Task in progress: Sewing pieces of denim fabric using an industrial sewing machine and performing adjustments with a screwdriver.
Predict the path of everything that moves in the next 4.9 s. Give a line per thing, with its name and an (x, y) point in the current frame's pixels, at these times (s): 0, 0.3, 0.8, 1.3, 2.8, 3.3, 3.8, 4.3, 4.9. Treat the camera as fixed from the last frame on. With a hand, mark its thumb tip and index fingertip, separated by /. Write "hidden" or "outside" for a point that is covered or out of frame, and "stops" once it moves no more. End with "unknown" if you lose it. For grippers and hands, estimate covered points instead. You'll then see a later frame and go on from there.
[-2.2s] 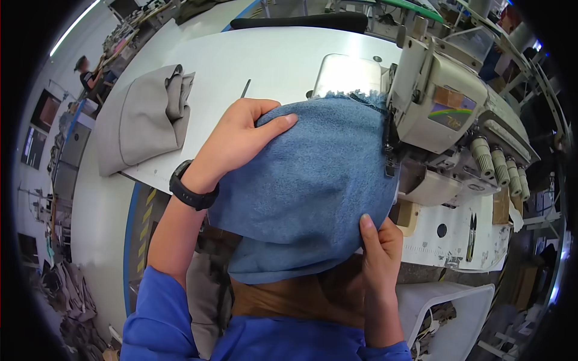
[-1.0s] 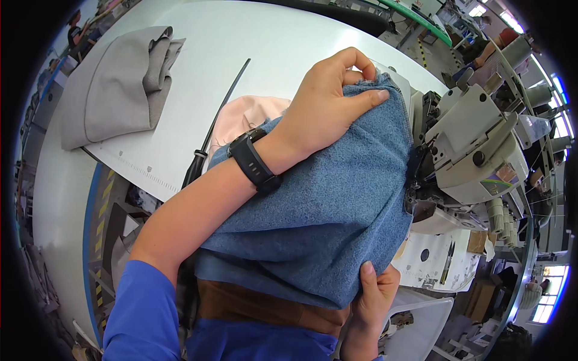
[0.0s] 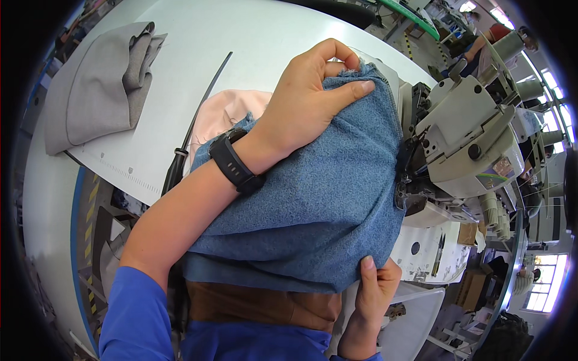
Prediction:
blue denim fabric piece: (312, 190) (315, 193) (308, 195) (319, 204) (320, 214) (317, 214) (303, 213) (303, 193) (295, 178)
left hand: (370, 87)/(359, 72) (368, 102)/(358, 86) (315, 201)/(328, 200) (308, 197)/(323, 199) (285, 142)/(284, 131) (264, 206)/(254, 175) (191, 200)/(186, 216) (196, 95)/(199, 123) (211, 75)/(202, 80)
right hand: (367, 257)/(355, 257) (481, 240)/(476, 229) (499, 236)/(501, 229) (495, 234)/(505, 224) (364, 244)/(366, 238) (481, 233)/(495, 230) (338, 262)/(328, 248) (326, 255)/(322, 249) (344, 251)/(340, 242)

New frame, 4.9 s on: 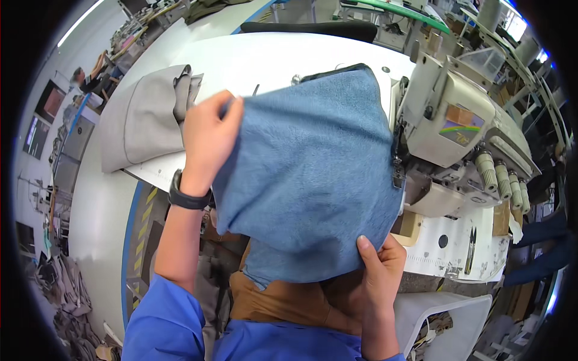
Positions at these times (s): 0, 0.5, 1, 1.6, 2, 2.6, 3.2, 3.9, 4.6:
blue denim fabric piece: (312, 176) (324, 168) (329, 160) (328, 160) (324, 161) (354, 158) (346, 151) (331, 164) (322, 162)
left hand: (241, 105)/(235, 110) (368, 77)/(354, 77) (360, 74)/(357, 83) (360, 73)/(356, 83) (358, 73)/(354, 84) (348, 71)/(349, 79) (342, 73)/(323, 50) (265, 141)/(260, 152) (271, 83)/(280, 94)
right hand: (361, 239)/(358, 231) (368, 241)/(368, 236) (367, 253)/(372, 245) (369, 254)/(374, 247) (367, 254)/(373, 246) (524, 216)/(524, 218) (388, 228)/(376, 226) (352, 245)/(341, 256) (373, 228)/(359, 238)

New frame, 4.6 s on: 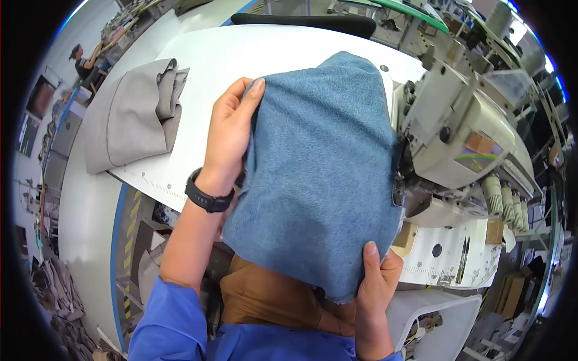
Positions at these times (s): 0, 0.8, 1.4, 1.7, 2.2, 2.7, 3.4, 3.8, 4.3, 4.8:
blue denim fabric piece: (318, 176) (332, 174) (332, 172) (331, 172) (332, 175) (330, 173) (329, 158) stops
left hand: (263, 81)/(272, 94) (365, 62)/(357, 62) (355, 60)/(343, 67) (354, 59)/(342, 68) (354, 53)/(345, 64) (351, 50)/(342, 61) (384, 194)/(393, 170) (346, 228)/(372, 207) (339, 230)/(363, 207) (346, 231)/(367, 207)
right hand: (369, 241)/(353, 250) (386, 252)/(382, 247) (388, 255)/(388, 253) (389, 257)/(388, 255) (387, 260)/(386, 256) (385, 262)/(390, 258) (505, 225)/(519, 222) (504, 222)/(517, 219) (464, 205)/(466, 202) (501, 207)/(530, 203)

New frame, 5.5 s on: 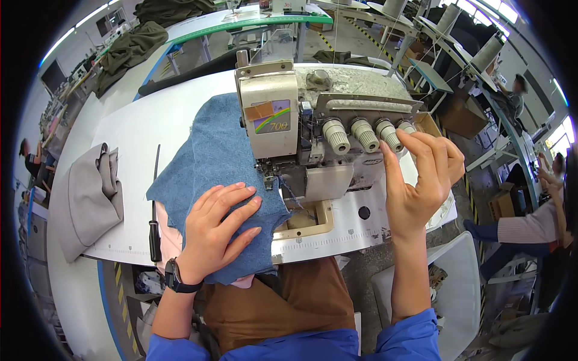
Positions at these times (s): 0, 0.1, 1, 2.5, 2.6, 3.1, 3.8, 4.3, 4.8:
blue denim fabric piece: (219, 179) (219, 179) (219, 185) (192, 176) (194, 177) (200, 179) (208, 198) (210, 202) (216, 195)
black thread snips: (403, 210) (403, 210) (403, 210) (379, 210) (336, 220) (293, 215) (366, 224) (369, 220) (372, 216)
right hand: (389, 149)/(403, 138) (390, 150)/(405, 139) (275, 247)/(276, 237) (384, 219)/(383, 204) (349, 221)/(348, 200) (301, 223)/(305, 206) (372, 228)/(379, 217) unknown

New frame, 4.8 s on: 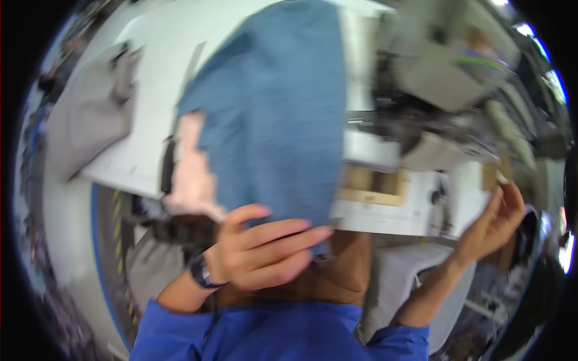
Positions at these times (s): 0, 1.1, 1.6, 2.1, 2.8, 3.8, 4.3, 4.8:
blue denim fabric piece: (275, 122) (276, 122) (278, 148) (288, 186) (297, 183) (294, 156) (295, 140) (297, 136)
left hand: (295, 254)/(292, 259) (325, 299)/(327, 286) (313, 123)/(319, 63) (313, 202)/(333, 140) (346, 178)/(354, 112) (317, 52)/(302, 47) (296, 29)/(287, 37) (294, 34)/(282, 34)
right hand: (496, 188)/(507, 181) (332, 192)/(320, 185) (334, 238)/(324, 226) (324, 213)/(324, 193) (364, 176)/(351, 190) (354, 189)/(341, 191) (366, 189)/(358, 200) (372, 193)/(363, 202)

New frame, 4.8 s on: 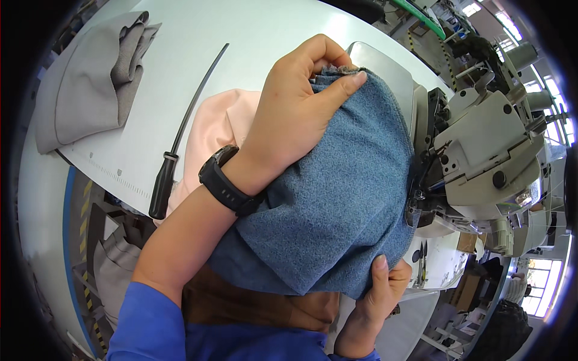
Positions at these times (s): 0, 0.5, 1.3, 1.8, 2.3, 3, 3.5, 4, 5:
blue denim fabric piece: (330, 194) (322, 195) (322, 184) (324, 178) (326, 180) (320, 180) (323, 181) (325, 181) (335, 192)
left hand: (361, 83)/(347, 76) (347, 93)/(332, 112) (355, 72)/(358, 77) (351, 60)/(357, 66) (348, 61)/(354, 67) unknown
right hand: (380, 258)/(367, 262) (380, 256)/(370, 260) (380, 257)/(369, 264) (379, 260)/(369, 263) (380, 258)/(369, 264) (380, 259)/(369, 263) (380, 259)/(370, 264) (388, 261)/(376, 268) (351, 257)/(335, 261)

